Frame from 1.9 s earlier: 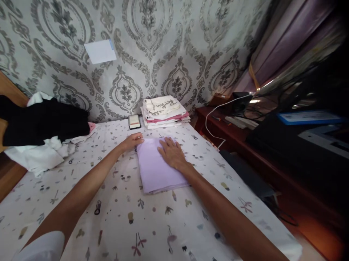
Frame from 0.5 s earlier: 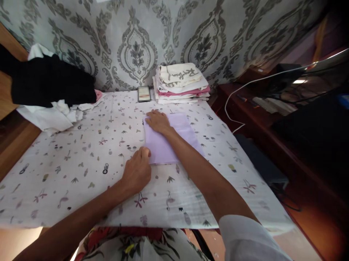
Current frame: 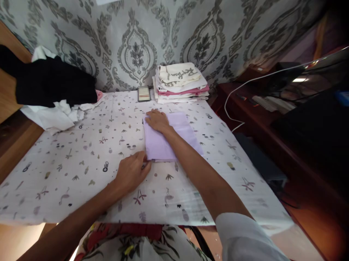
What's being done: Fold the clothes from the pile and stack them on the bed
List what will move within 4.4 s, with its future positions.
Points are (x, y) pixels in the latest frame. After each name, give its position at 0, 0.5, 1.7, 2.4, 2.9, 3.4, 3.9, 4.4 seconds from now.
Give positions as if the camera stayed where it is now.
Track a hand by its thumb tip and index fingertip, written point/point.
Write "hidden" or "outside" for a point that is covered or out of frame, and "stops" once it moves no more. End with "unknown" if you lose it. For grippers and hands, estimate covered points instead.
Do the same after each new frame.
folded lavender garment: (171, 138) (171, 139) (168, 139) (143, 145) (147, 146) (173, 80) (180, 72) (183, 72)
left hand: (148, 162)/(145, 163) (142, 170)/(142, 172) (148, 134)/(146, 135) (125, 128)/(125, 126) (133, 145)/(129, 148) (148, 72)/(146, 63) (165, 76)/(160, 70) (141, 103)/(142, 97)
right hand: (147, 117)/(147, 115) (148, 117)/(147, 115) (181, 131)/(185, 121) (164, 134)/(163, 131) (160, 130)/(162, 126) (197, 75)/(196, 71) (199, 76)/(203, 69) (174, 82)/(174, 73)

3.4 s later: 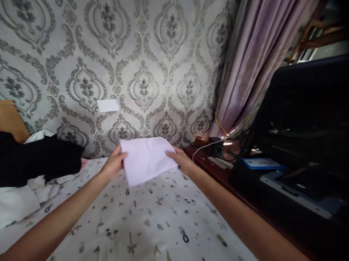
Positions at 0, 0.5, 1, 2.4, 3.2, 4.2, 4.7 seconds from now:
folded lavender garment: (148, 159) (155, 146) (157, 146) (152, 146) stops
white T-shirt with small logo: hidden hidden hidden (63, 176) (60, 244) (85, 223) (106, 175)
left hand: (131, 153)/(129, 145) (143, 147)/(140, 142) (124, 170)/(125, 164) (73, 163)/(75, 158) (71, 176)/(77, 172) (28, 234)/(56, 221) (44, 203)/(55, 192)
right hand: (164, 154)/(163, 149) (167, 147)/(169, 143) (150, 151)/(150, 145) (74, 161)/(72, 167) outside (146, 191)/(164, 185) (174, 158)/(186, 169)

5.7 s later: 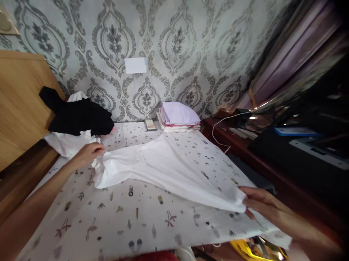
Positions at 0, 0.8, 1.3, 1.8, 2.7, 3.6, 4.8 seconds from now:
left hand: (105, 150)/(104, 154) (101, 142)/(98, 144) (105, 157)/(101, 158) (101, 168)/(100, 167) (98, 140)/(101, 142) (120, 145)/(119, 140) (83, 174)/(82, 173)
right hand: (234, 198)/(238, 207) (171, 144)/(170, 141) (121, 176)/(119, 162) (115, 175)/(114, 172) (176, 147)/(178, 145) (182, 142)/(185, 136) (237, 189)/(231, 184)

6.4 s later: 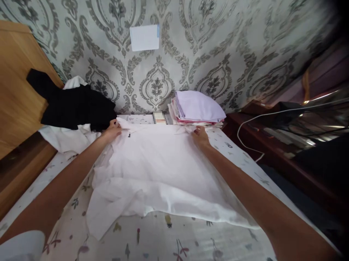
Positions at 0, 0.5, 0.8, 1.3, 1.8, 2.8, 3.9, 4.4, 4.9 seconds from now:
white T-shirt with small logo: (161, 170) (160, 169) (164, 168) (164, 170) (167, 172) (162, 187) (160, 191) (166, 183) (168, 182)
left hand: (122, 128)/(119, 119) (108, 152)/(107, 147) (111, 148)/(108, 147) (105, 144)/(111, 138) (109, 169)/(113, 168) outside (89, 168)/(97, 162) (107, 144)/(109, 143) (116, 141)/(114, 134)
right hand: (191, 131)/(194, 127) (187, 191)/(182, 182) (190, 215)/(185, 205) (196, 218)/(191, 213) (207, 226)/(199, 210) (263, 225)/(249, 210) outside (133, 215)/(127, 220) (133, 216)/(126, 222)

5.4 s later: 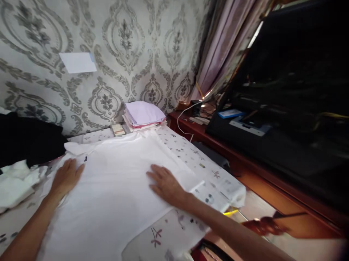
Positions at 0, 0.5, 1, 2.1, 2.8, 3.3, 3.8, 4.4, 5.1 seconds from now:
white T-shirt with small logo: (120, 185) (116, 187) (118, 187) (131, 181) (137, 176) (131, 180) (143, 179) (136, 178) (135, 187)
left hand: (81, 164)/(76, 161) (98, 168)/(96, 161) (167, 206)/(171, 192) (148, 132)/(149, 132) (152, 130)/(156, 124) (161, 143)/(158, 137) (142, 148)/(145, 145) (77, 145)/(80, 146) (65, 178)/(67, 182)
right hand: (151, 185)/(147, 173) (204, 174)/(199, 176) (204, 172)/(209, 178) (147, 152)/(144, 151) (156, 133)/(154, 131) (162, 130)/(157, 129) (157, 151)/(154, 150) (152, 132)/(150, 133) (152, 143)/(149, 142)

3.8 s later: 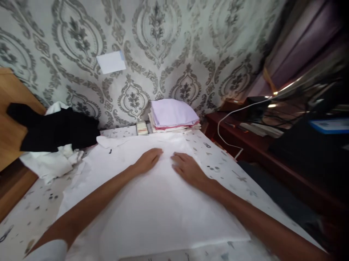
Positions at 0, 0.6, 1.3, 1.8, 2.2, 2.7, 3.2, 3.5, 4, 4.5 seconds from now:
white T-shirt with small logo: (153, 190) (148, 185) (142, 196) (143, 196) (141, 192) (137, 194) (133, 194) (137, 195) (135, 193) (135, 194)
left hand: (159, 154)/(164, 151) (103, 139)/(106, 140) (86, 167)/(89, 169) (87, 163)/(95, 159) (88, 165)/(95, 158) (87, 163)/(94, 154) (86, 164)/(93, 157) (85, 161)/(91, 159) (87, 153)/(91, 154) (83, 155)/(91, 151)
right hand: (176, 162)/(173, 159) (177, 137)/(174, 137) (172, 150)/(170, 148) (100, 166)/(96, 168) (91, 175)/(89, 169) (96, 138)/(101, 142) (83, 175)/(81, 179) (92, 185)/(87, 188) (98, 167)/(102, 172) (89, 182)/(88, 185)

